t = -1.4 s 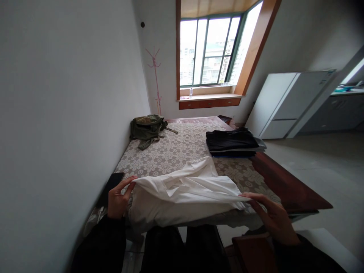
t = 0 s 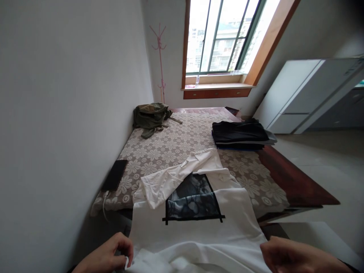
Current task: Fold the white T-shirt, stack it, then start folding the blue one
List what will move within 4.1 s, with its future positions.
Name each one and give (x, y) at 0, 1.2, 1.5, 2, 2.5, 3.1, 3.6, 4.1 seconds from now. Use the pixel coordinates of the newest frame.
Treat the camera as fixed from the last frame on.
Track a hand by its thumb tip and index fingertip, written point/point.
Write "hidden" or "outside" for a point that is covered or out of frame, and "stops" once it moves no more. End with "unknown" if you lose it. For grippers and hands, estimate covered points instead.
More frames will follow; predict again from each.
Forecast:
white T-shirt with dark print: (192, 211) (192, 197) (192, 196) (188, 187) stops
left hand: (123, 267)/(128, 266) (167, 187)/(163, 190) (167, 186)/(164, 188) (160, 148)/(159, 147) (157, 145)/(156, 144) (150, 147)/(152, 148) (148, 154)/(152, 155) (153, 158)/(155, 157)

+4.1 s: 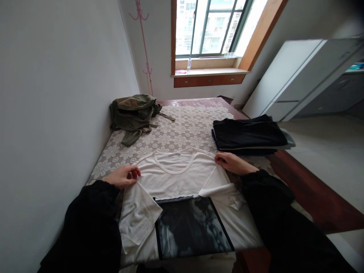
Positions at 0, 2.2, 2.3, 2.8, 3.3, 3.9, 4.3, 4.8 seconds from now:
white T-shirt with dark print: (187, 214) (188, 237) (188, 235) (188, 232) (187, 231) stops
left hand: (137, 182)/(141, 178) outside outside outside (114, 268)/(119, 256) (115, 257)/(118, 246) (117, 255)/(119, 243) (111, 252)/(107, 246)
right hand: (217, 161)/(216, 164) outside outside (284, 267)/(277, 264) (255, 239)/(250, 234) (249, 229)/(250, 229) (248, 228)/(247, 227) (250, 227)/(251, 224)

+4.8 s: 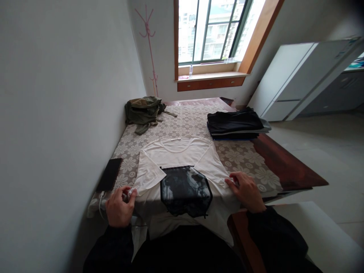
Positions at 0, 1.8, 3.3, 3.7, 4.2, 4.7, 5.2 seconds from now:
left hand: (134, 189)/(130, 189) (160, 227)/(156, 228) (143, 225)/(141, 222) (138, 226)/(135, 220) (128, 229)/(128, 228) (126, 231)/(127, 231) (130, 227)/(128, 225)
right hand: (228, 180)/(230, 180) (232, 226)/(229, 218) (226, 238)/(227, 235) (238, 227)/(240, 226) (231, 229)/(231, 230) unknown

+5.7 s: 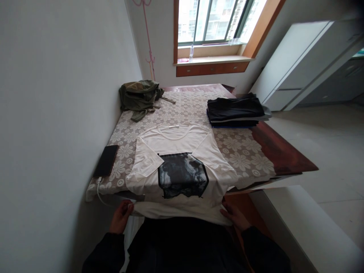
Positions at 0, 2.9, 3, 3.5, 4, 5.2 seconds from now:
white T-shirt with dark print: (182, 173) hidden hidden (183, 182) (181, 158) (178, 158)

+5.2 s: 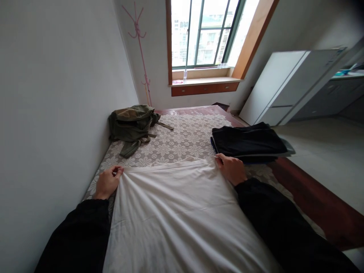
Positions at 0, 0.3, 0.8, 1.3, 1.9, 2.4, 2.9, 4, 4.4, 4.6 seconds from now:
left hand: (123, 169)/(123, 170) (122, 168)/(122, 170) (120, 169)/(118, 169) (128, 172)/(124, 171) (128, 173)/(123, 172) (132, 179)/(128, 167) (134, 178)/(135, 170) outside outside outside
right hand: (218, 159)/(217, 158) (219, 159)/(216, 157) (223, 155)/(224, 155) (215, 165)/(214, 159) (215, 168)/(213, 156) (208, 174)/(208, 157) (207, 174)/(204, 160) outside outside outside

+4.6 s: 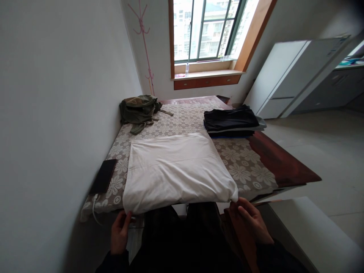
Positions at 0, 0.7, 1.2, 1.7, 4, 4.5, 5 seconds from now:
left hand: (133, 213)/(133, 213) (123, 213)/(125, 223) (118, 214)/(119, 220) (127, 212)/(125, 213) unknown
right hand: (239, 206)/(233, 203) (244, 201)/(243, 205) (243, 200)/(243, 203) (239, 200)/(241, 198) unknown

